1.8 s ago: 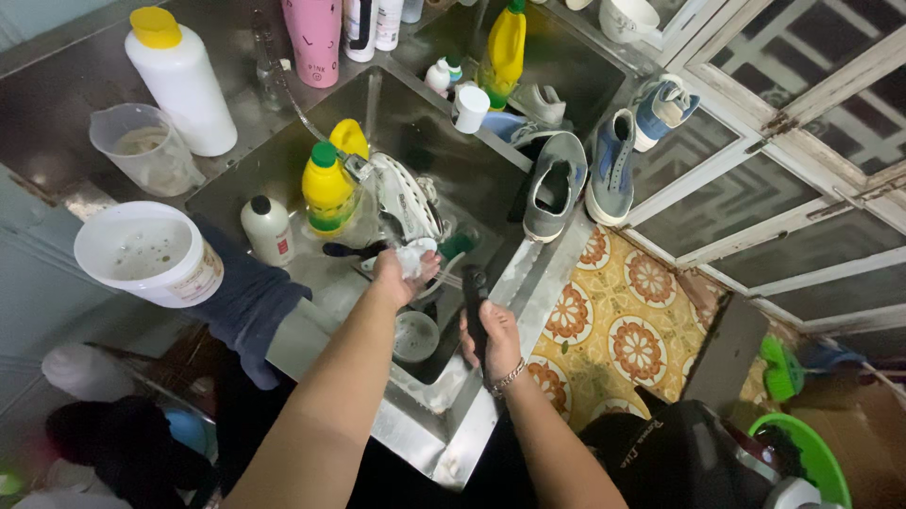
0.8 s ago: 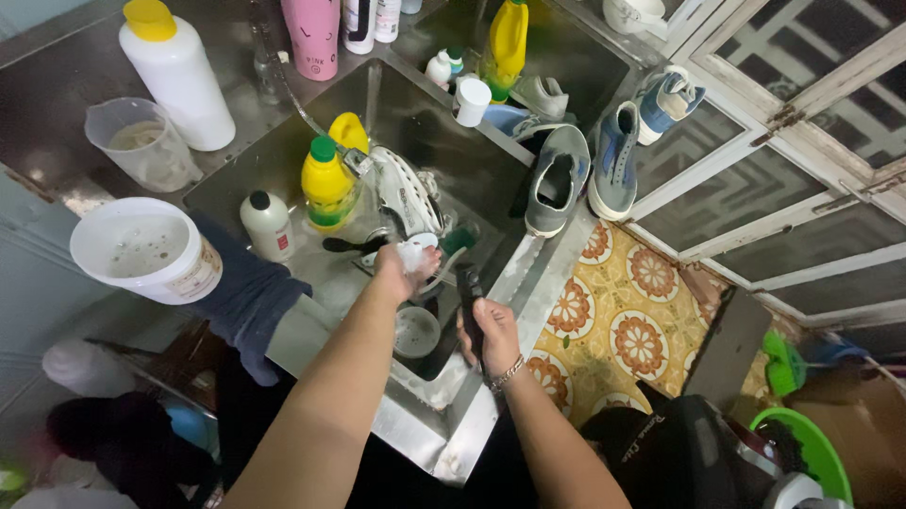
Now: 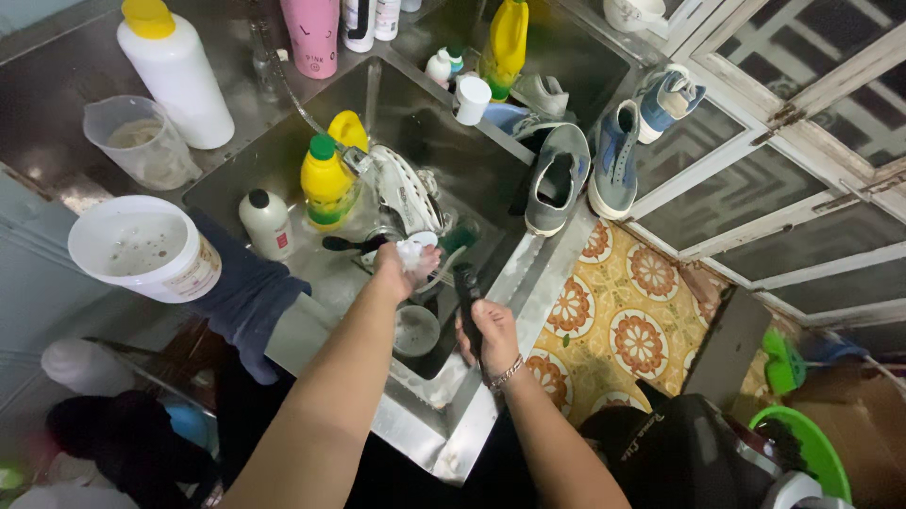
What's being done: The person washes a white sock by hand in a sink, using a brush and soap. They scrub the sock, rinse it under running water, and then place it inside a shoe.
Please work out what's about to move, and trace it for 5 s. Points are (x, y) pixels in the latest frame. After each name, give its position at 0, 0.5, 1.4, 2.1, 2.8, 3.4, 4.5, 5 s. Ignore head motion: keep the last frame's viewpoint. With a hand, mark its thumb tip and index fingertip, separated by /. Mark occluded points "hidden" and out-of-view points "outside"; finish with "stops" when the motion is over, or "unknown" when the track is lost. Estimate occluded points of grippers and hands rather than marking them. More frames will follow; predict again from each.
bunch of white shoelaces: (409, 253) (411, 253) (411, 252) (416, 255) (427, 243) (440, 228) stops
black handheld steam nozzle: (469, 301) (470, 300) (473, 298) (472, 297) (479, 295) (501, 293) (513, 292) (514, 293)
left hand: (401, 245)/(426, 243) (401, 243)/(427, 241) (405, 240)/(428, 239) (411, 238)/(426, 239) (393, 211)/(406, 226) (430, 234)/(433, 197) (421, 227)/(444, 222) (445, 263)/(446, 214)
right hand: (481, 302)/(462, 324) (482, 298)/(463, 322) (484, 299)/(463, 321) (482, 297)/(463, 321) (489, 297)/(467, 316) (525, 292)/(485, 306) (540, 287)/(495, 301) (539, 287)/(497, 302)

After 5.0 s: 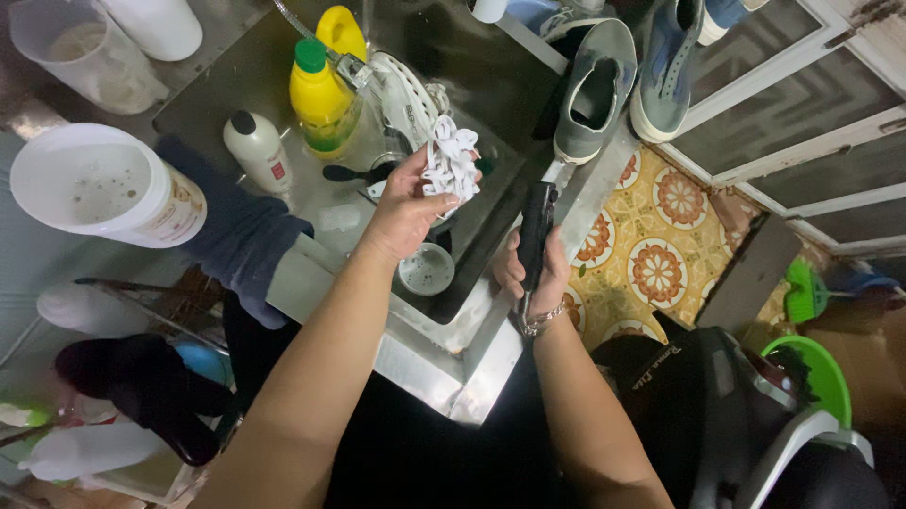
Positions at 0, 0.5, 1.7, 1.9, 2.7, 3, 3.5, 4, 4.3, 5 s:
bunch of white shoelaces: (450, 161) (434, 160) (439, 139) (433, 133) (424, 137) (417, 137) (413, 162) (409, 186) (407, 200) (410, 203)
white scrub brush: (460, 200) (460, 200) hidden hidden hidden (408, 215) outside outside (267, 21) (411, 126)
left hand: (457, 199)/(460, 140) (417, 198)/(442, 149) (401, 134)/(442, 120) (390, 127)/(435, 114) (393, 121)/(432, 117) (386, 127)/(427, 126) (417, 156)/(421, 172) (391, 155)/(401, 164) (385, 149)/(401, 161) (410, 157)/(415, 168)
right hand: (564, 228)/(514, 243) (566, 228)/(515, 244) (618, 261)/(613, 262) (588, 197)/(594, 191) (430, 210)/(435, 193) (440, 238)/(440, 229) (162, 143)/(80, 118) (44, 146)/(59, 142) (341, 96)/(316, 21) (428, 171)/(426, 152)

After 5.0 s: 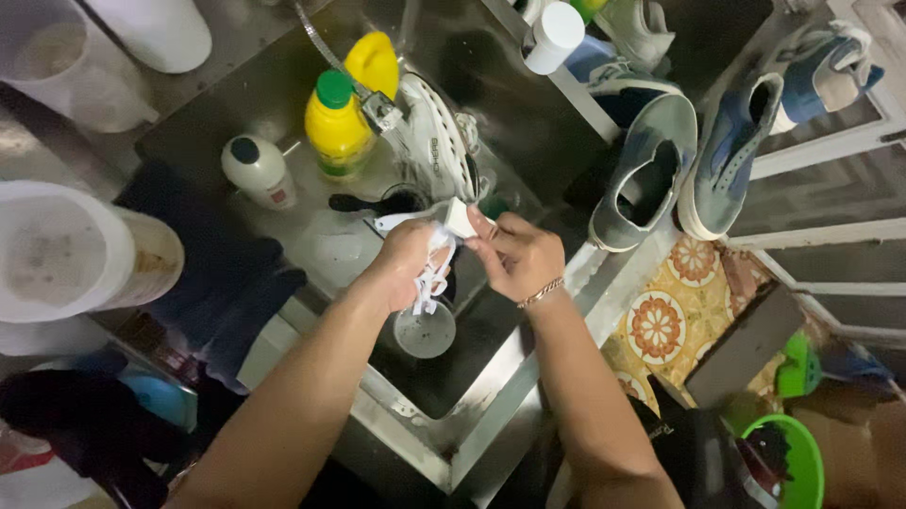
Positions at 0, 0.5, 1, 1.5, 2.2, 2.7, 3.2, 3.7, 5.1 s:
bunch of white shoelaces: (432, 271) (423, 275) (413, 275) (429, 241) (422, 202) (418, 180) hidden hidden hidden
white scrub brush: (457, 219) (442, 232) (419, 250) (461, 211) hidden hidden hidden hidden hidden
left hand: (440, 219)/(444, 235) (430, 217)/(446, 228) (420, 208)/(432, 223) (420, 188)/(423, 213) (419, 154)/(428, 162) (389, 155)/(403, 153) (406, 155)/(424, 157) (400, 159)/(424, 157) (402, 141)/(418, 152)
right hand: (462, 251)/(463, 230) (456, 258)/(457, 231) (451, 255)/(444, 250) (477, 231)/(472, 211) (429, 156)/(413, 147) (435, 152)/(418, 150) (412, 162)/(423, 148) (437, 150)/(418, 146) (425, 160)/(412, 147)

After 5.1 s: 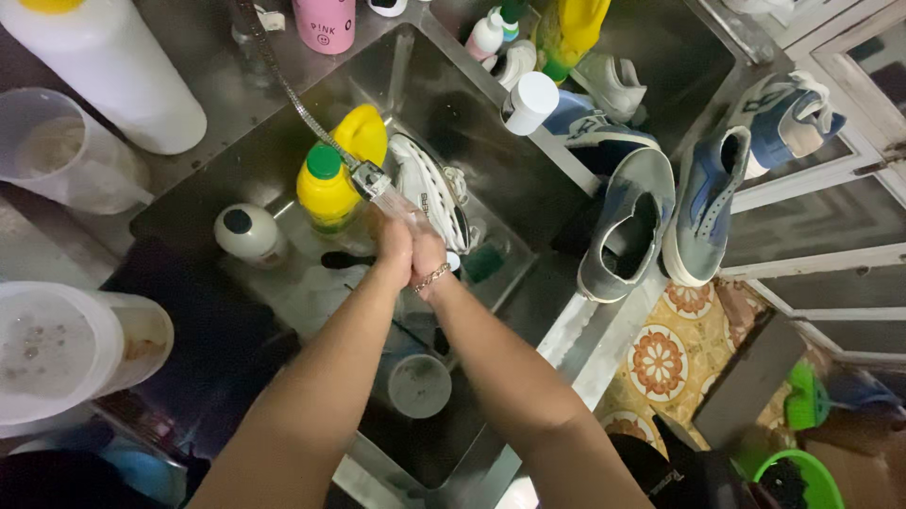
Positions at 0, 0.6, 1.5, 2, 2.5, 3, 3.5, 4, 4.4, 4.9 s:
left hand: (390, 197)/(406, 204) (402, 206)/(410, 204) (382, 208)/(400, 206) (396, 217)/(414, 215) (420, 205)/(424, 230) (376, 207)/(409, 206) (371, 208)/(405, 200) (434, 211)/(437, 217) (399, 203)/(415, 208) (377, 208)/(416, 200)
right hand: (412, 213)/(400, 200) (416, 207)/(402, 198) (406, 224)/(397, 202) (408, 207)/(396, 212) (445, 202)/(410, 200) (424, 196)/(408, 204) (420, 185)/(402, 198) (464, 192)/(448, 192) (419, 209)/(403, 193) (440, 191)/(415, 208)

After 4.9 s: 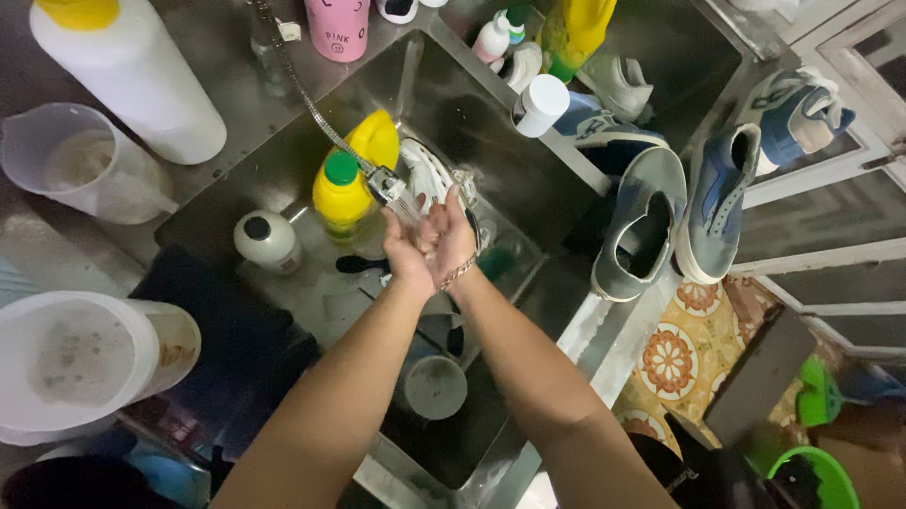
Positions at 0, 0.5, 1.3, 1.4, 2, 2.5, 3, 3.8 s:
bunch of white shoelaces: hidden hidden (424, 213) (424, 219) (528, 297) (651, 389) (669, 402) hidden
grey and blue laceless sneaker: (640, 222) (640, 222) (640, 222) (640, 222) (640, 222) (642, 231) (566, 311) (406, 454)
left hand: (389, 209)/(427, 201) (428, 206)/(434, 202) (373, 205)/(404, 191) (383, 208)/(413, 195) (485, 229)/(487, 221) (606, 310)/(630, 278) (544, 437)/(528, 423) outside
right hand: (451, 192)/(427, 209) (446, 201)/(448, 191) (443, 192)/(432, 217) (450, 195)/(437, 215) (566, 266)/(542, 296) (705, 379)/(675, 337) (725, 392)/(687, 441) (440, 482)/(449, 472)

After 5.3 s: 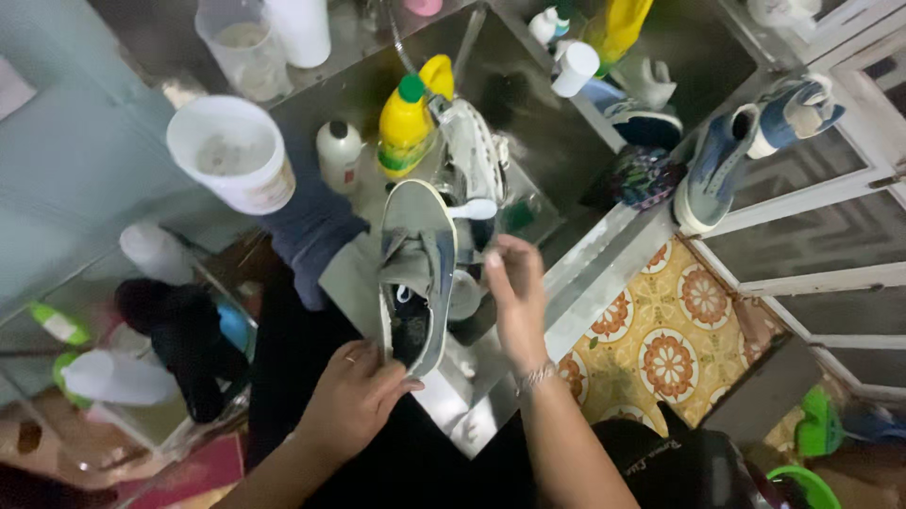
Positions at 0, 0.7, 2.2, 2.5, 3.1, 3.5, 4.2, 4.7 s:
grey and blue laceless sneaker: (416, 276) (446, 205) (462, 215) (460, 211) (465, 207) (468, 177) (496, 160) (513, 142)
left hand: (417, 385)/(398, 377) (434, 143)/(432, 162) (456, 154)/(462, 138) (481, 150)/(469, 125) (454, 151)/(457, 144) (477, 141)/(474, 143) (470, 156)/(474, 171) (463, 166)/(471, 151)
right hand: (486, 262)/(479, 251) (449, 188)/(455, 190) (460, 191)/(465, 187) (459, 193)/(465, 185) (461, 186)/(467, 180) (480, 160)/(473, 156) (488, 148)/(494, 143) (504, 131)/(522, 125)

